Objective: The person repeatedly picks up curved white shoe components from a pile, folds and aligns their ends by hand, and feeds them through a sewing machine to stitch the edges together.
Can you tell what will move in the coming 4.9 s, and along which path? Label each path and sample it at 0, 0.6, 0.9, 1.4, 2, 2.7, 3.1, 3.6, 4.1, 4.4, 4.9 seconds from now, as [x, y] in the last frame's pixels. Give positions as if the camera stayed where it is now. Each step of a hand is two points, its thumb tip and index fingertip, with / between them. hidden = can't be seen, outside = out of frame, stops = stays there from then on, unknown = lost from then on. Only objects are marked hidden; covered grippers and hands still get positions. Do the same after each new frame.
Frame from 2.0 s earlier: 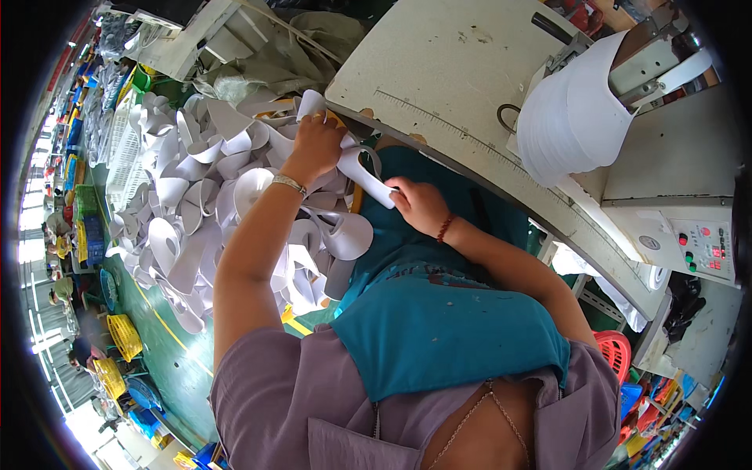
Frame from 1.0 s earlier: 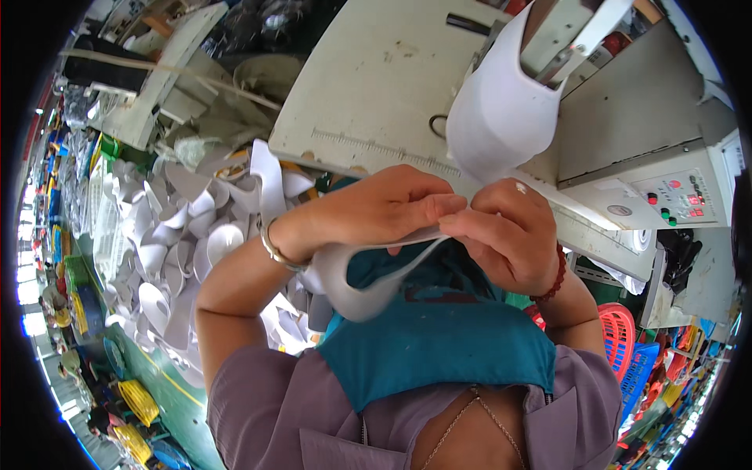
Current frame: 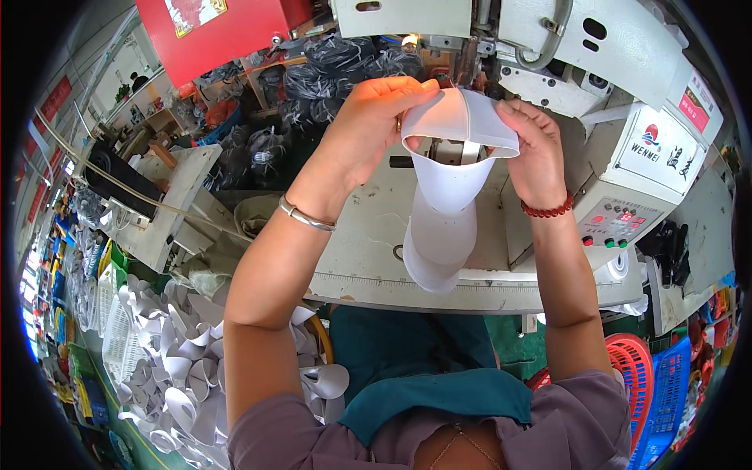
curved white shoe component: [456, 147] [454, 148] [454, 150] [457, 153] [446, 183] [436, 210] [444, 208] stops
curved white shoe component: hidden hidden hidden hidden hidden hidden hidden hidden [306, 348] [348, 322] [323, 328]
curved white shoe component: hidden hidden hidden hidden hidden hidden hidden hidden [371, 344] [392, 315] [354, 375]
left hand: [432, 83]/[438, 102] [427, 69]/[436, 90] [426, 70]/[438, 91] [424, 73]/[439, 88] [411, 127]/[427, 135] [357, 254]/[361, 249] [285, 333]/[270, 333] [301, 337]/[297, 336] [389, 379]/[385, 379] [394, 359]/[400, 349] [329, 381]/[337, 372]
right hand: [509, 111]/[493, 108] [502, 96]/[488, 94] [501, 95]/[486, 92] [507, 102]/[490, 105] [483, 128]/[468, 141] [500, 192]/[493, 186] [466, 280]/[465, 273] [439, 311]/[435, 307] [399, 325]/[388, 307] [416, 306]/[411, 288] [405, 309]/[396, 295]

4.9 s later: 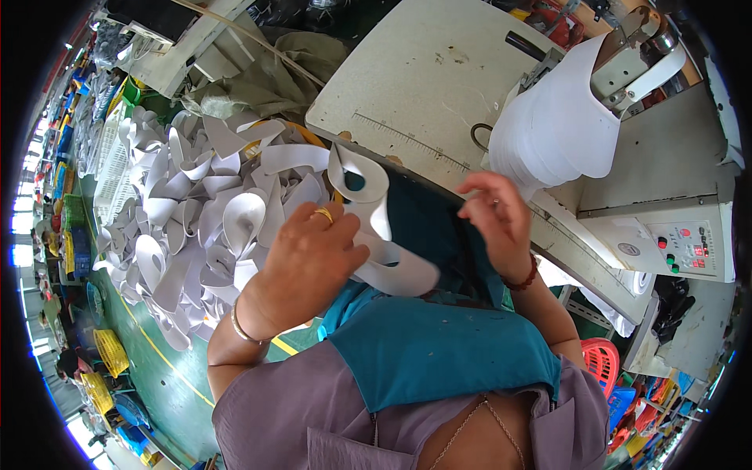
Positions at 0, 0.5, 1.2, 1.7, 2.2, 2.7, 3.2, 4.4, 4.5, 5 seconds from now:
curved white shoe component: [362, 188] [364, 204] [381, 212] [434, 232] [446, 181] [614, 151] [633, 115] [631, 63] [629, 63] [621, 65]
curved white shoe component: [394, 268] [369, 263] [374, 273] [347, 209] [402, 204] stops
left hand: [345, 261]/[359, 252] [337, 257]/[350, 244] [325, 264]/[332, 262] [320, 220]/[335, 212] [426, 177]/[440, 167] [632, 151]/[627, 135] [677, 46]/[682, 70] outside/[634, 8] outside/[634, 6] outside/[625, 0]
right hand: [474, 203]/[469, 181] [377, 223]/[374, 206] [402, 199]/[401, 208] [463, 236]/[463, 244] [485, 254]/[476, 247] [633, 177]/[607, 166] [699, 114]/[675, 113] [684, 83]/[678, 71] [684, 81]/[678, 71] [678, 75]/[670, 67]

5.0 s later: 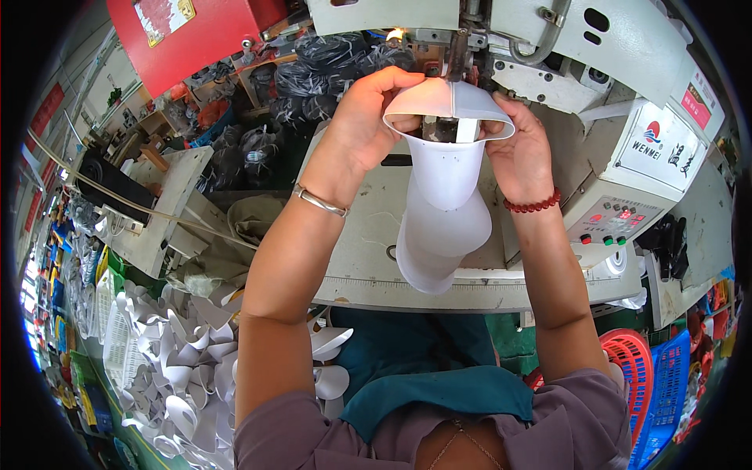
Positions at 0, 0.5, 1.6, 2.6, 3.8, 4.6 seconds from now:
curved white shoe component: [448, 145] [448, 147] [436, 195] [446, 212] stops
curved white shoe component: [329, 341] [329, 341] [329, 341] [329, 341] [337, 344] [354, 321]
left hand: [411, 70]/[417, 89] [410, 72]/[422, 87] [407, 132]/[422, 134] [317, 284]/[314, 285] [317, 334]/[313, 328] [350, 334]/[372, 325]
right hand: [503, 100]/[493, 100] [500, 102]/[490, 101] [482, 151]/[461, 150] [406, 354]/[398, 351] [386, 354]/[372, 339] [442, 373]/[418, 324]

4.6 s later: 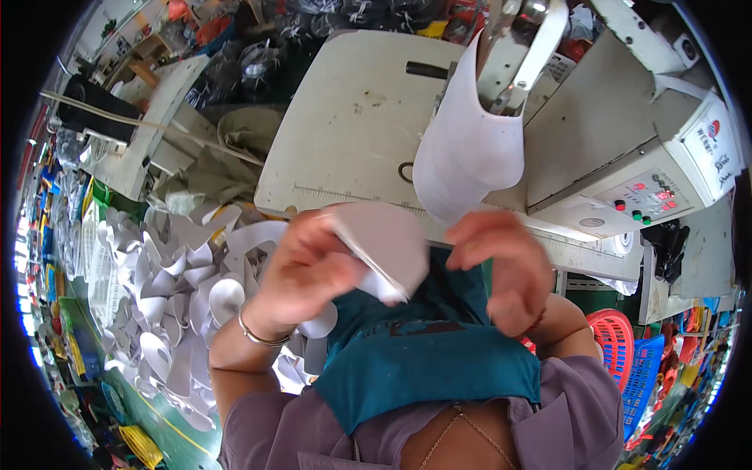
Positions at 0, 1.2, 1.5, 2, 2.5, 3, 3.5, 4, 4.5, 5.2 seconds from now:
curved white shoe component: [378, 249] [518, 46] [516, 50] [511, 54] [506, 75] [485, 106] [501, 117] stops
curved white shoe component: hidden [311, 262] [311, 262] [311, 262] [311, 262] [311, 262] [316, 274] [324, 289] [335, 312] [516, 221]
left hand: [360, 267]/[389, 256] outside outside outside outside/[488, 2] [458, 26]/[464, 23] [354, 189]/[346, 191] [333, 254]/[320, 241] [352, 332]/[350, 306] [426, 200]/[452, 196]
right hand: [463, 327]/[444, 261] [579, 32]/[569, 26] [571, 26]/[562, 28] [567, 32]/[552, 22] [566, 43]/[546, 40] [521, 63]/[507, 77] [522, 138]/[521, 129] [538, 194]/[544, 186] [514, 246]/[511, 231] [563, 191]/[517, 145]

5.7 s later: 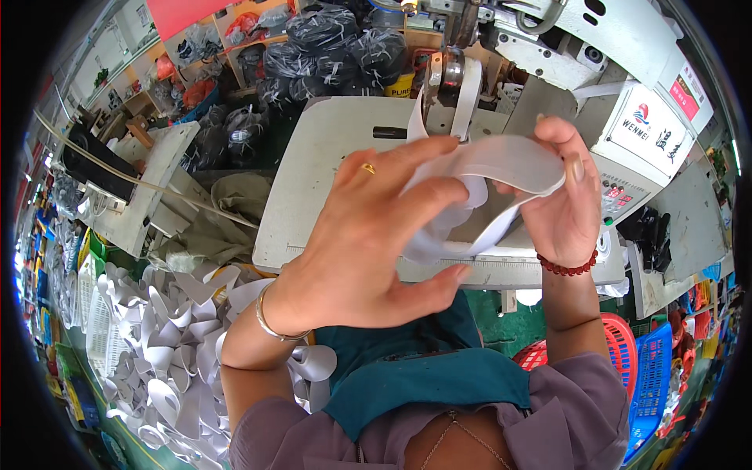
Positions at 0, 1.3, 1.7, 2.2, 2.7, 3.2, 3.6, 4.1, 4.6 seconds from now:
curved white shoe component: [488, 188] [450, 117] [443, 115] [446, 117] [441, 130] [438, 158] [432, 153] [425, 154] [425, 154]
left hand: [437, 250]/[446, 189] [411, 49]/[417, 54] [408, 47]/[424, 51] [409, 47]/[423, 52] [402, 57]/[414, 64] [416, 84]/[422, 98] [403, 161]/[413, 160] [279, 342]/[271, 328] [251, 302]/[232, 294]
right hand: [582, 159]/[527, 118] [494, 65]/[478, 63] [491, 58]/[477, 60] [493, 65]/[478, 60] [490, 81]/[473, 79] [468, 96]/[456, 107] [488, 116]/[474, 114] [483, 257]/[481, 240] [435, 289]/[432, 285]

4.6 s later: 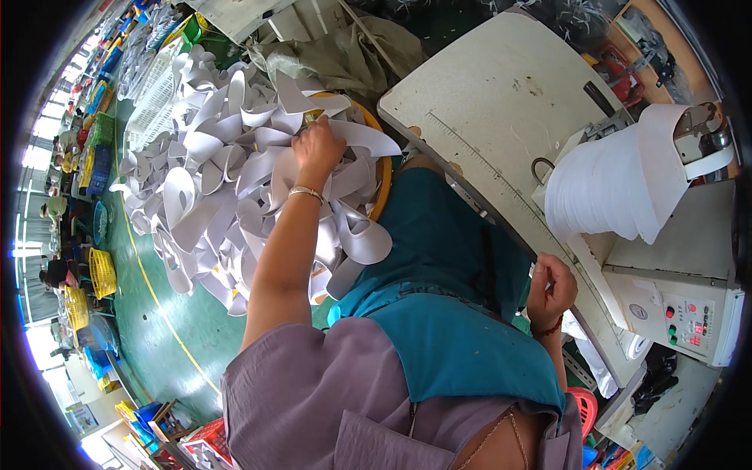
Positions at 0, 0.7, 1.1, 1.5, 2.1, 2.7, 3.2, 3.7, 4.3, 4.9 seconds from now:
curved white shoe component: [358, 137] [378, 151] [511, 265] [601, 255] [673, 269] [676, 168] [682, 155] [680, 147] [671, 141] [666, 142]
left hand: [340, 141]/[325, 121] [393, 174]/[390, 171] [483, 258]/[477, 248] [540, 248]/[526, 238] [665, 202]/[633, 223] [693, 113]/[689, 125] [711, 100]/[703, 108] [704, 85]/[704, 95] [695, 71]/[700, 88] [688, 74]/[690, 88]
right hand: [541, 263]/[543, 258] [533, 261]/[533, 255] [532, 248]/[541, 235] [547, 254]/[570, 231] [680, 254]/[665, 248] [706, 180]/[695, 176] [725, 176]/[716, 167] [729, 168]/[727, 159] [725, 162]/[720, 145] [717, 158]/[712, 148]

